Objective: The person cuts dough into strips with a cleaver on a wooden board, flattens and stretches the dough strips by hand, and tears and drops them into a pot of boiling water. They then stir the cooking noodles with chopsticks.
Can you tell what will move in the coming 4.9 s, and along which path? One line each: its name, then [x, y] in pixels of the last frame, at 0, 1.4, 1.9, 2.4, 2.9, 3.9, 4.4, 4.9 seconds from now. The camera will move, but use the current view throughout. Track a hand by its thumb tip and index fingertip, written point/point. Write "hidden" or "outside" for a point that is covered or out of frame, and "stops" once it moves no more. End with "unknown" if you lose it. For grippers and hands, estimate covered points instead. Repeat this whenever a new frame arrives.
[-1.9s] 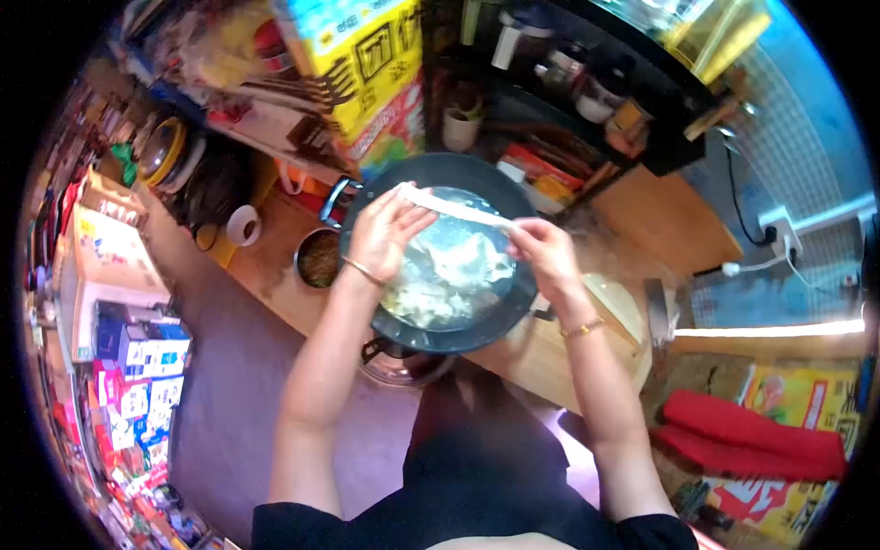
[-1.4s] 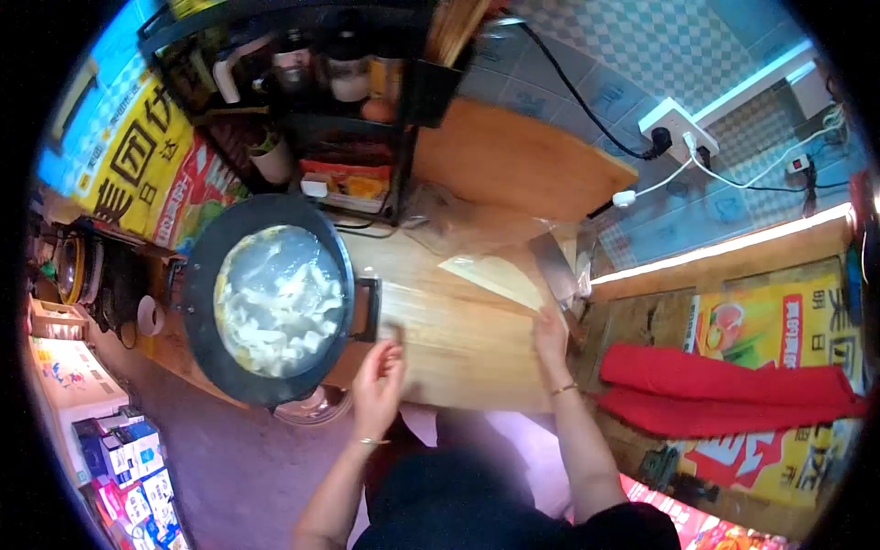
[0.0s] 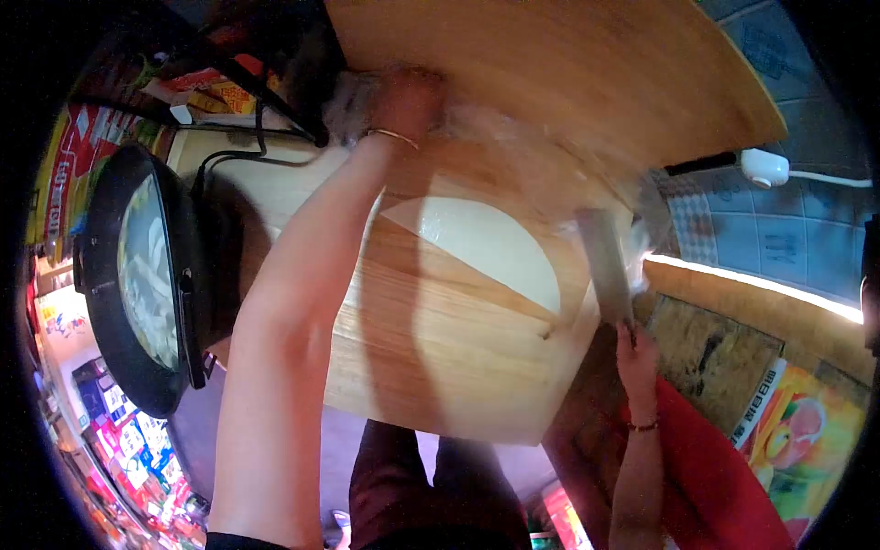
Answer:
steel cleaver with wooden handle: [604, 264] [444, 235] [445, 235] [502, 263] [527, 283] [591, 243] stops
long white dough strip: hidden hidden hidden [465, 258] [465, 258] [482, 267] [430, 329] [376, 373]
left hand: [427, 102]/[427, 89] [389, 211]/[380, 212] [387, 211]/[380, 211] [390, 212]/[382, 213] [392, 210]/[383, 211] [404, 243]/[400, 236] [333, 337]/[336, 322] [284, 349]/[277, 336]
right hand: [616, 327]/[620, 326] [497, 274]/[513, 273] [497, 275]/[515, 278] [553, 310]/[565, 306] [579, 324]/[589, 322] [561, 316]/[576, 307] [540, 357]/[540, 353] [377, 347]/[384, 323]

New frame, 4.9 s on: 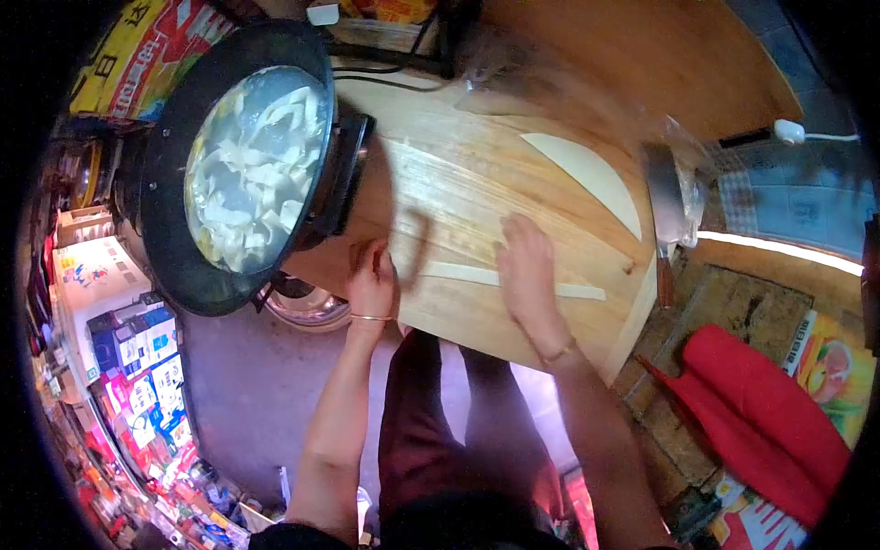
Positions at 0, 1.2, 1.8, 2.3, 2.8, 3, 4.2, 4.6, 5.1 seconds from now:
long white dough strip: [495, 278] [492, 276] [496, 275] [499, 275] [504, 280] [507, 281] [507, 281] [513, 284] [514, 286]
right hand: [504, 248]/[514, 225] [429, 226]/[454, 194] [465, 224]/[486, 194] [477, 228]/[495, 199] [501, 231]/[525, 202] [515, 239]/[535, 209] [570, 250]/[583, 222] [587, 250]/[605, 225] [612, 257]/[631, 233]

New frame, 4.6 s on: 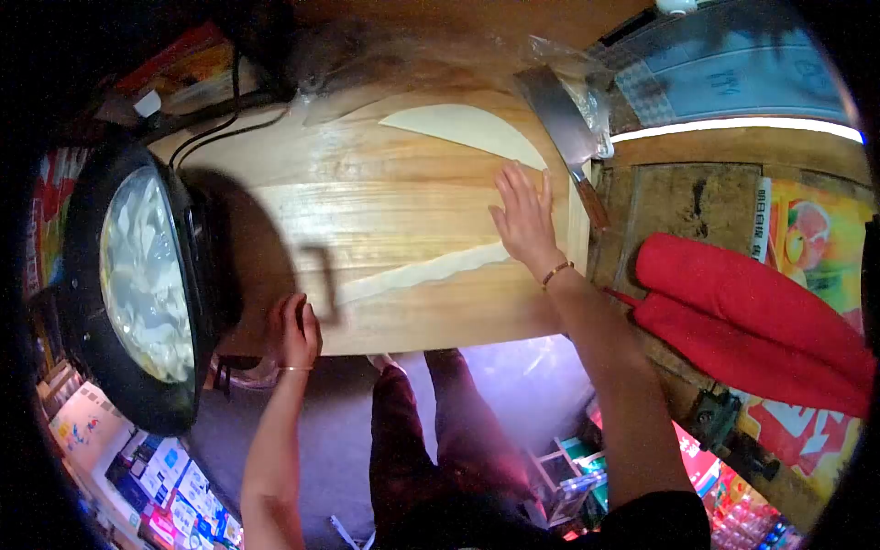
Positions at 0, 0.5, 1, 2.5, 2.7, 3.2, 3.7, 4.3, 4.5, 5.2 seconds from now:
long white dough strip: [440, 267] [443, 268] [430, 267] [448, 262] [408, 294] [314, 366] [235, 407] [223, 373] [222, 366] [223, 358]
left hand: [307, 309]/[300, 297] [309, 310]/[302, 299] [299, 307]/[291, 296] [352, 303]/[342, 292] [348, 364]/[325, 334] [225, 494]/[225, 465] [134, 519]/[129, 493] [117, 507]/[129, 494] [114, 495]/[110, 467] [117, 475]/[132, 472]
right hand: [493, 208]/[502, 175] [525, 203]/[534, 171] [315, 268]/[306, 233] [376, 306]/[347, 275] [360, 379]/[361, 371] [228, 526]/[242, 517] [172, 544]/[178, 533] [145, 524]/[148, 511] [138, 513]/[146, 499] [138, 512]/[149, 504]

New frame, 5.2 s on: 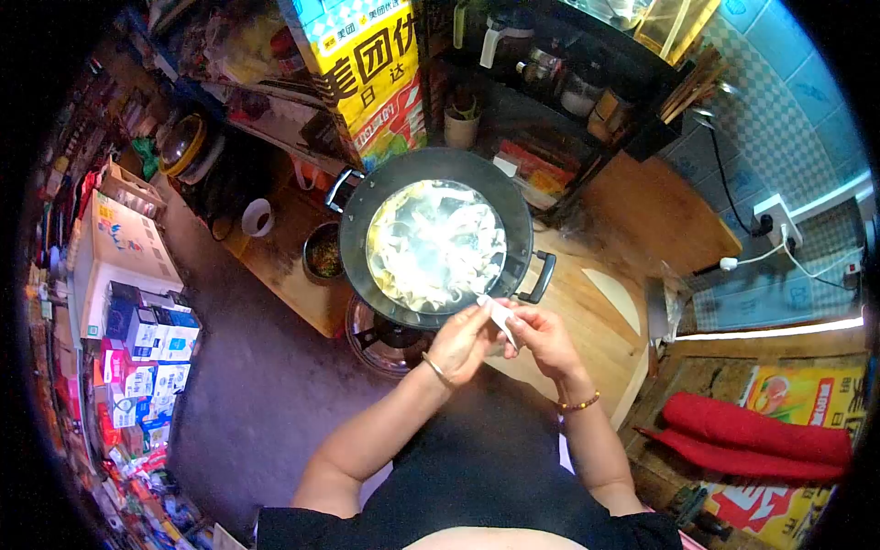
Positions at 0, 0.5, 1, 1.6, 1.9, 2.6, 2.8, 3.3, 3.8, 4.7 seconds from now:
long white dough strip: [499, 315] [492, 315] [482, 307] [488, 312] [479, 305] [487, 302] [482, 309] [481, 308] [493, 310] [478, 301]
left hand: [483, 299]/[506, 306] [453, 281]/[472, 286] [461, 280]/[475, 280] [471, 287]/[492, 296] [440, 272]/[456, 275] [460, 281]/[487, 290] [460, 282]/[477, 285] [452, 278]/[474, 281] [468, 287]/[495, 298] [432, 259]/[444, 260]

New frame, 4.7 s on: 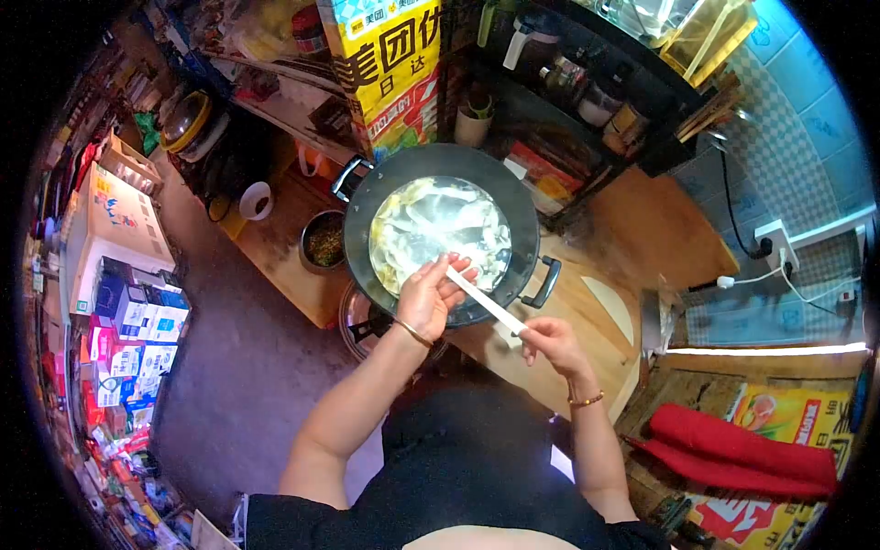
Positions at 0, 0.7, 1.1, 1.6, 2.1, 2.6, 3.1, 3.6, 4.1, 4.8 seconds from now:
long white dough strip: [487, 302] [487, 296] [483, 303] [483, 307] [483, 309] [490, 313] [486, 314] [487, 317] [484, 305] [489, 322]
left hand: [444, 257]/[455, 259] [445, 260]/[471, 264] [445, 265]/[460, 268] [446, 268]/[459, 272] [448, 271]/[462, 271] [470, 285]/[482, 286] [464, 286]/[477, 282] [473, 294]/[488, 294] [448, 272]/[472, 278] [469, 296]/[498, 311]
right hand: [519, 332]/[515, 339] [513, 317]/[505, 320] [510, 327]/[506, 332] [512, 330]/[507, 336] [506, 330]/[501, 334] [505, 327]/[500, 333] [506, 329]/[500, 334] [500, 324]/[492, 329] [506, 326]/[500, 335] [499, 318]/[489, 324]

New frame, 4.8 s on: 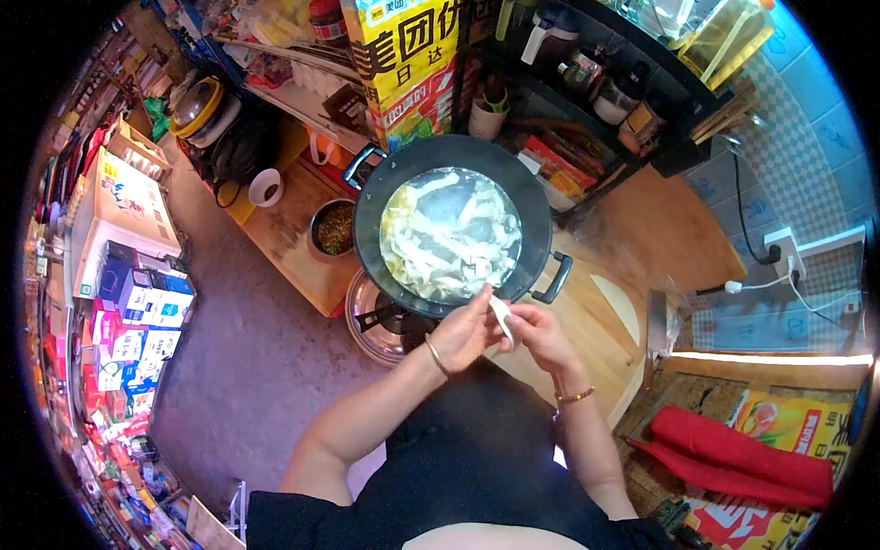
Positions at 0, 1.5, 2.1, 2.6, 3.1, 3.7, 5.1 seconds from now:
long white dough strip: [500, 315] [492, 312] [492, 311] [500, 316] [481, 296] stops
left hand: [481, 288]/[510, 304] [475, 283]/[486, 284] [478, 284]/[491, 285] [485, 295]/[508, 302] [443, 260]/[460, 258] [447, 261]/[465, 262] [456, 278]/[482, 273]
right hand: [511, 311]/[500, 316] [503, 321]/[498, 327] [501, 320]/[497, 325] [503, 310]/[495, 311] [510, 317]/[505, 319] [511, 316]/[507, 316] [495, 300]/[486, 297]

